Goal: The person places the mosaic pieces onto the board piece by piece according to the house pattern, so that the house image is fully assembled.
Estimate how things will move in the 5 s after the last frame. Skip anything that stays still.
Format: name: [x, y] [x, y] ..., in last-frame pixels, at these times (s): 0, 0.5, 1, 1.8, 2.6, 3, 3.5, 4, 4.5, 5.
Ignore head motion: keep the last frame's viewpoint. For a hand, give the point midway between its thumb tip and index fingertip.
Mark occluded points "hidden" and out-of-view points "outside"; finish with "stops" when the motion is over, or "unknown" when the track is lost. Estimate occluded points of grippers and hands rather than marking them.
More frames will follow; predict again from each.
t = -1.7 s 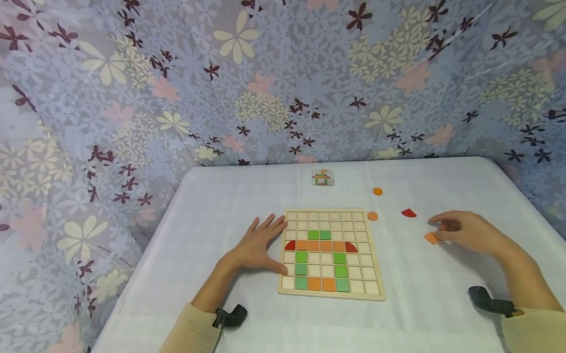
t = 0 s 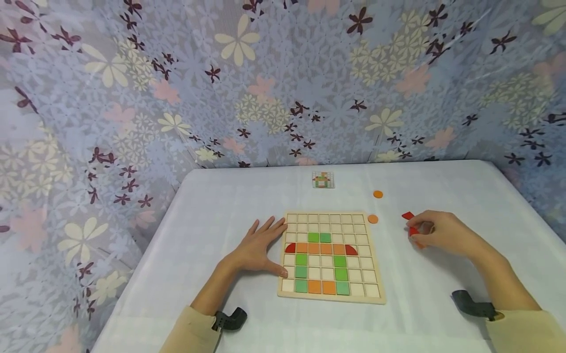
red quarter-circle tile: [413, 231] [391, 232] [377, 233] [357, 234] [344, 235] [340, 236] stops
right hand: [415, 231] [395, 234] [379, 235] [358, 237] [345, 237] [342, 235] [343, 237] [344, 236] [369, 224] [404, 213]

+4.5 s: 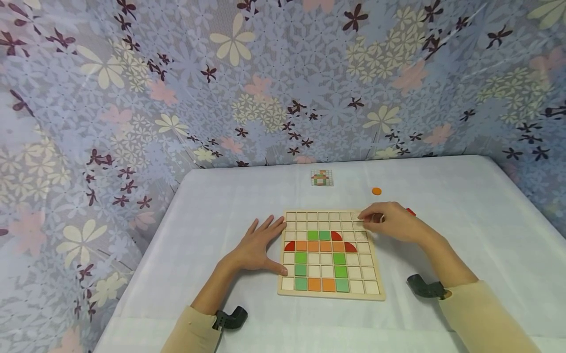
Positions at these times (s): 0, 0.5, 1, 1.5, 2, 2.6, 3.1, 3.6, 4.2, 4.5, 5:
red quarter-circle tile: [411, 212] [411, 212] [408, 216] [400, 220] [397, 218] [389, 219] [375, 220] [364, 223] [349, 224] [341, 225] [335, 224]
right hand: [367, 222] [403, 210] [415, 211] [404, 218] [402, 218] [394, 219] [378, 220] [368, 223] [354, 225] [346, 226] [340, 225]

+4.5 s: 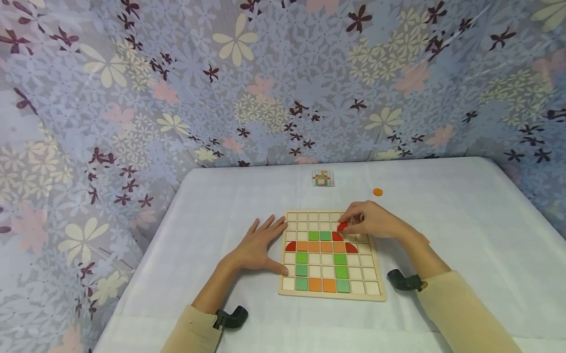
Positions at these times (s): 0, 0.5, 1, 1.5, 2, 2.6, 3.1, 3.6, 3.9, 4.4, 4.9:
red quarter-circle tile: [342, 226] [337, 225] [331, 227] [324, 228] [317, 229] [309, 231] [304, 235] stops
right hand: [347, 227] [341, 226] [336, 227] [330, 228] [322, 229] [314, 231] [308, 236] [307, 237] [309, 237] [317, 231] [341, 228]

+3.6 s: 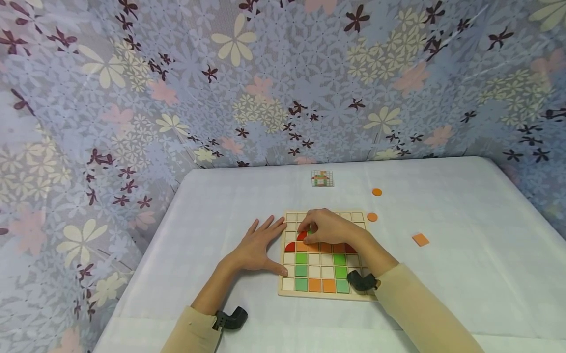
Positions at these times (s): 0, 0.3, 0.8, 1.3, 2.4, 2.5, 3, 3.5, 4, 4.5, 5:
orange square tile: [420, 239] [420, 239] [420, 239] [420, 239] [420, 239] [420, 239] [420, 239] [415, 236] [412, 235] [403, 233] [395, 233]
right hand: [307, 237] [308, 237] [316, 231] [340, 228] [391, 226] [397, 226] [418, 237] [415, 236] [413, 234] [406, 232] [397, 231]

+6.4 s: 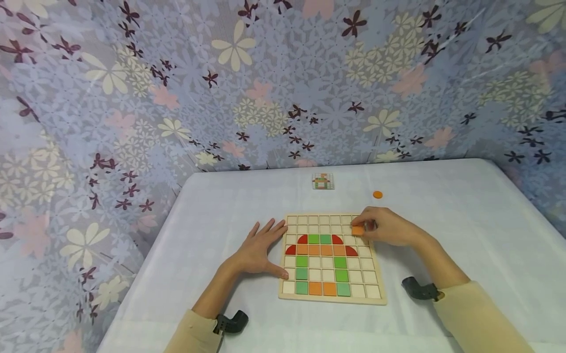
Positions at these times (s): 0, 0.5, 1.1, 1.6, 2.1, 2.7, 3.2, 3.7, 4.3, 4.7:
orange square tile: [358, 230] [346, 228] [333, 229] [326, 229] stops
right hand: [362, 230] [350, 226] [336, 227] [330, 228] [328, 228] [334, 221] [357, 213] [376, 208] [383, 220] [379, 220]

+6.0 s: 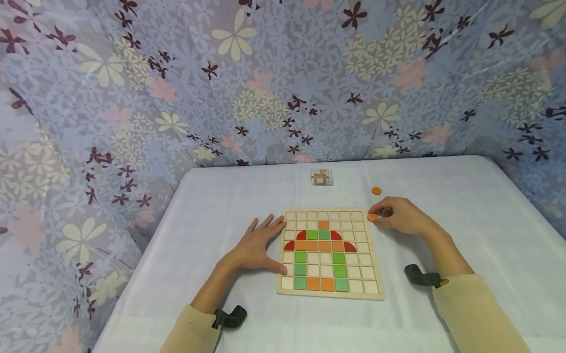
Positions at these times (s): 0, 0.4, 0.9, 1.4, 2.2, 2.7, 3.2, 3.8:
orange round tile: [372, 217] [372, 216] [370, 214] [362, 212] [343, 211] [333, 212] [327, 213] [322, 214]
right hand: [377, 217] [376, 216] [375, 215] [366, 212] [349, 211] [338, 213] [330, 213] [326, 214]

